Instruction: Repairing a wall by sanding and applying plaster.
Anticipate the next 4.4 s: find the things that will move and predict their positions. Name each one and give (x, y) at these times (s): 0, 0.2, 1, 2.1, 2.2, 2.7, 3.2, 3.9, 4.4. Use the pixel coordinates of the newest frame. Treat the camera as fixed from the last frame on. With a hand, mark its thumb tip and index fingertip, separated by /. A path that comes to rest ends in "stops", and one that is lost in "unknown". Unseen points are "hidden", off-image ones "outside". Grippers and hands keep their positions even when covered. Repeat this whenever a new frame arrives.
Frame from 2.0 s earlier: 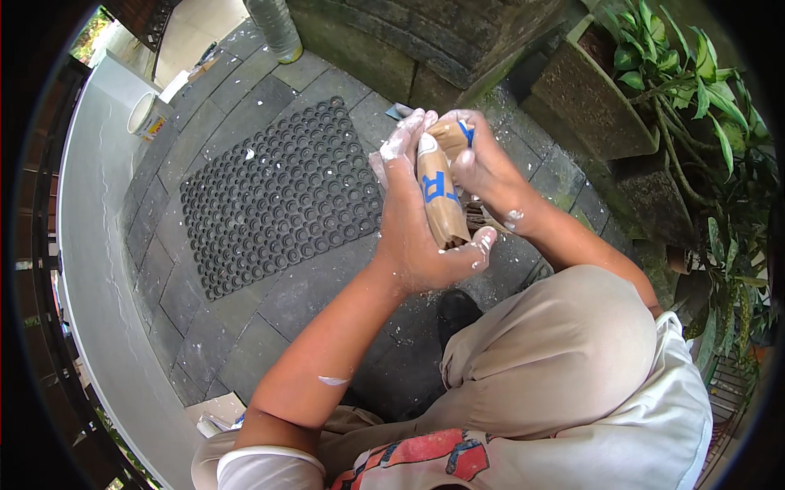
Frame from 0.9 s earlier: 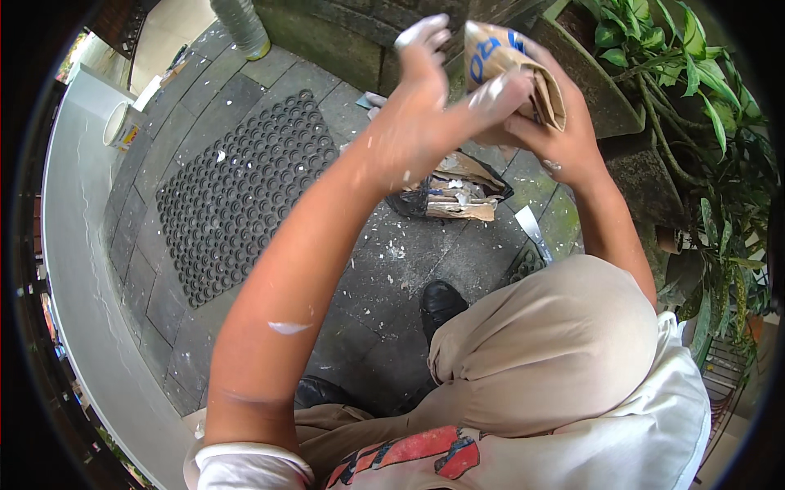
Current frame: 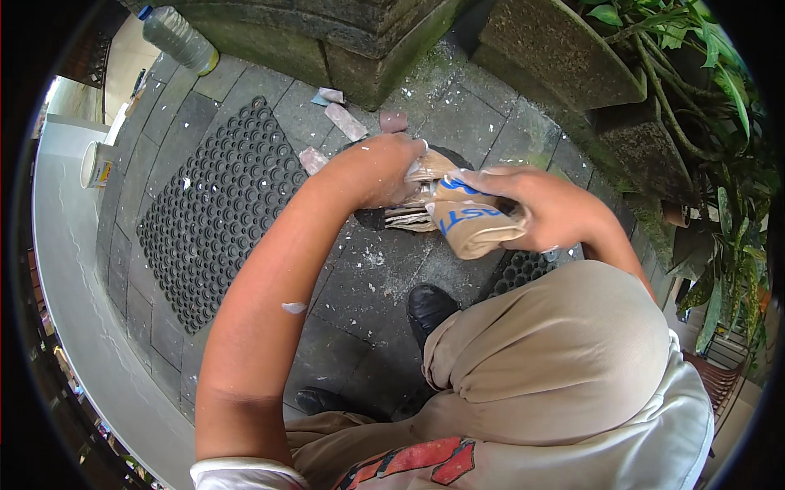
folded brown paper sack with blue print: (472, 217) (458, 215) (461, 196) (421, 158) (418, 154) (436, 152) hidden hidden hidden
black plastic bag stuffed with paper: (411, 202) (407, 198) (412, 202) (408, 178) (406, 176) (421, 167) (420, 180) (385, 199) (347, 201)
left hand: (407, 188)/(413, 159) (406, 175)/(404, 158) (404, 187)/(402, 156) (404, 148)/(405, 132) (406, 150)/(408, 133) (397, 148)/(395, 132) (401, 193)/(355, 183) (423, 258)/(372, 208) (352, 234)/(323, 207)
right hand: (498, 242)/(462, 180) (484, 236)/(453, 177) (466, 220)/(478, 194) (443, 196)/(444, 145) (424, 184)/(423, 136) (439, 174)/(469, 120) (475, 158)/(481, 155) (425, 221)/(426, 200) (383, 249)/(386, 222)

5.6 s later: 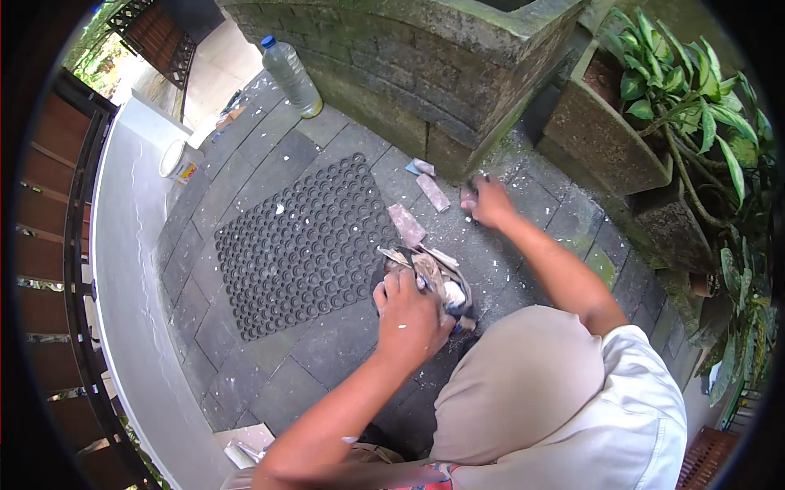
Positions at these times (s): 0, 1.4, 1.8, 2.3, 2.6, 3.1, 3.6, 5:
black plastic bag stuffed with paper: (429, 279) (307, 368) (307, 351) (322, 353) (324, 353) (320, 353) (337, 330) (271, 368)
small dark red sandpaper piece: (469, 197) hidden hidden (571, 281) (571, 281) (571, 281) (571, 281) hidden
worn pink sandpaper piece: (406, 224) (370, 230) (550, 238) (569, 252) (582, 234) (576, 218) (576, 218) hidden
putty knife with blue handle: (564, 286) (564, 286) (564, 286) (564, 286) (588, 268) (621, 280) (564, 253) (551, 252)
left hand: (445, 320)/(433, 307) (286, 408)/(285, 399) (291, 390)/(284, 376) (293, 392)/(291, 381) (295, 383)/(293, 373) (289, 386)/(288, 379) (307, 377)/(305, 368) (311, 390)/(300, 385)
right hand: (469, 197)/(477, 182) (386, 244)/(383, 223) (540, 241)/(552, 233) (553, 311)/(580, 292) (578, 281)/(595, 270) (614, 278)/(617, 283) (571, 268)/(579, 261) (386, 436)/(388, 428)

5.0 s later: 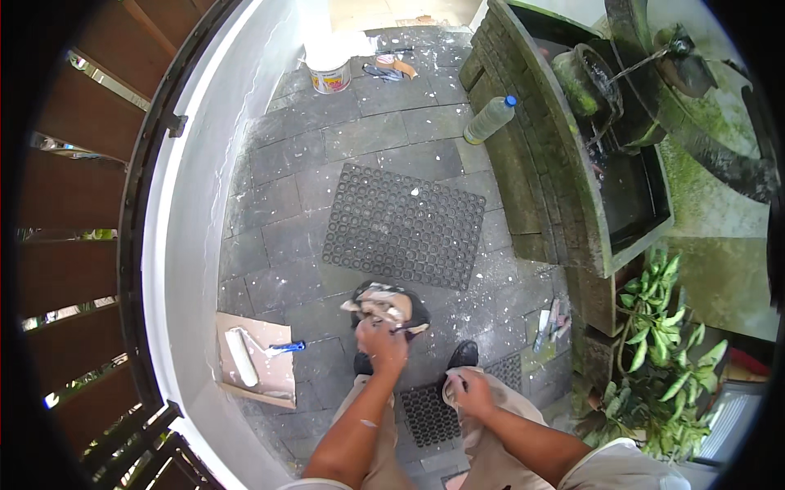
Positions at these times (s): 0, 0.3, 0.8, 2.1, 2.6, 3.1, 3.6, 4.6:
black plastic bag stuffed with paper: (388, 309) (323, 376) (199, 348) (287, 92) (292, 86) stops
gray rag with yellow edge: (383, 72) (383, 72) (383, 72) (383, 72) (385, 79) (381, 70) (395, 53) (348, 284)
left hand: (397, 330)/(387, 324) (297, 397)/(281, 387) (197, 379)/(186, 368) (274, 125)/(266, 114) (272, 113)/(266, 107) (336, 46)/(329, 42) outside outside
right hand: (455, 374)/(453, 370) (576, 414)/(574, 419) (538, 352)/(530, 354) (450, 94)/(451, 101) (396, 97)/(403, 97) (392, 85)/(396, 86) (414, 69)/(416, 72) (354, 291)/(354, 304)

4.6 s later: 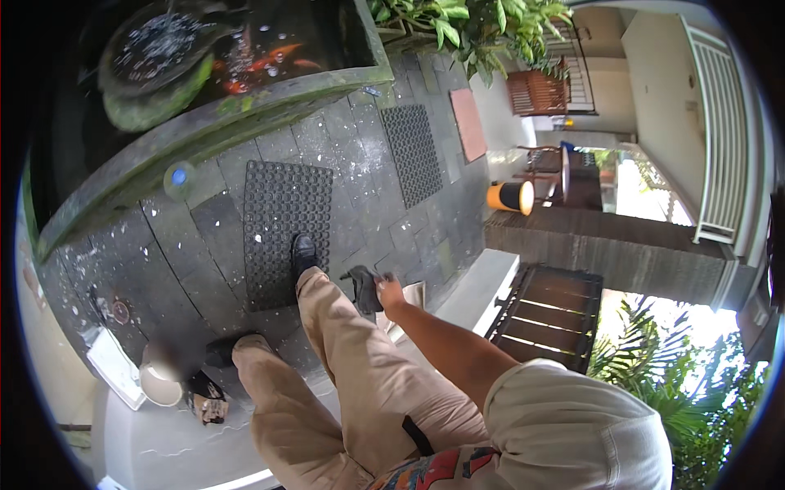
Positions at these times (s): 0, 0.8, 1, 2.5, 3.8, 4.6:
gray rag with yellow edge: (363, 289) (342, 279) (556, 103) hidden hidden hidden
left hand: (172, 457)/(164, 438) (291, 323)/(275, 310) (206, 384)/(181, 378) (229, 424)/(230, 426) (265, 427)/(267, 425) (215, 309)/(216, 310)
right hand: (364, 283)/(368, 279) (426, 246)/(424, 244) (568, 127)/(563, 138) (304, 354)/(303, 360) (225, 262)/(229, 262) (132, 307)/(125, 300)

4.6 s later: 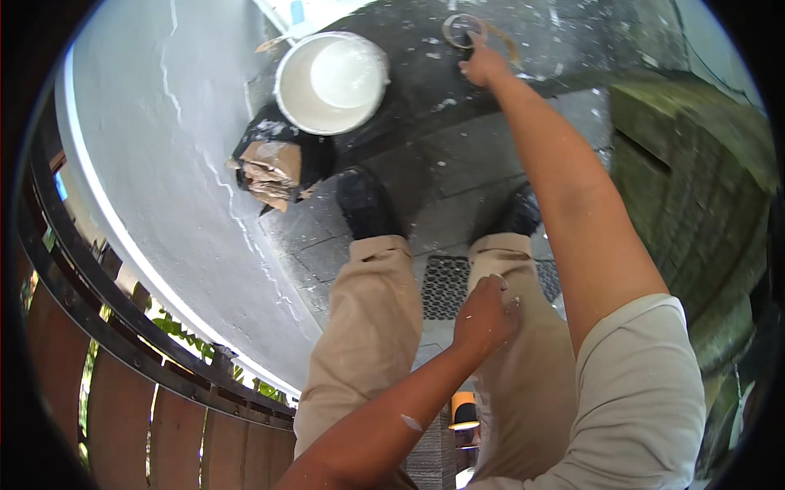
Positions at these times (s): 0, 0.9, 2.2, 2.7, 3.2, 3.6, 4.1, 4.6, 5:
roll of brown tape: (464, 32) (414, 228) (228, 184) (271, 193) (270, 195) (258, 195) (284, 183) (275, 184) (271, 180)
left hand: (503, 292)/(493, 284) (337, 258)/(337, 222) (259, 160)/(237, 164) (276, 193)/(260, 182) (271, 200)/(237, 179) (256, 201)/(239, 185) (266, 186)/(270, 191) (270, 189)/(274, 189) (270, 179)/(269, 185)
right hand: (455, 66)/(462, 54) (369, 275)/(386, 264) unknown

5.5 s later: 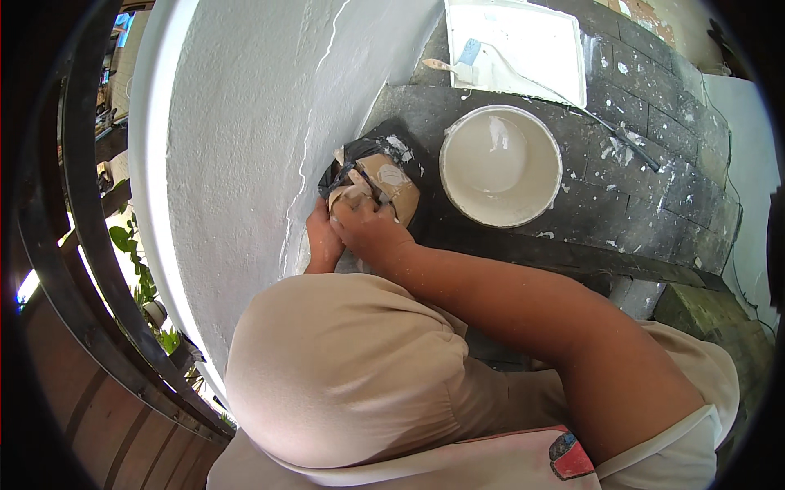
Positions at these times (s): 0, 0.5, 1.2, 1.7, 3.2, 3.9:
black plastic bag stuffed with paper: (374, 178) (383, 173) (387, 182) (389, 183) (391, 166) (391, 166)
roll of brown tape: (348, 200) (356, 194) (374, 205) (383, 204) (372, 204) (392, 212)
left hand: (348, 204)/(340, 198) (335, 195)/(338, 193) (374, 212)/(371, 189) (385, 216)/(361, 179) (374, 199)/(360, 177) (389, 200)/(376, 180)
right hand: (354, 224)/(351, 213) (365, 230)/(359, 216) (418, 265)/(416, 256) (414, 257)/(411, 247) (404, 206)/(392, 181) (357, 121)/(357, 128)

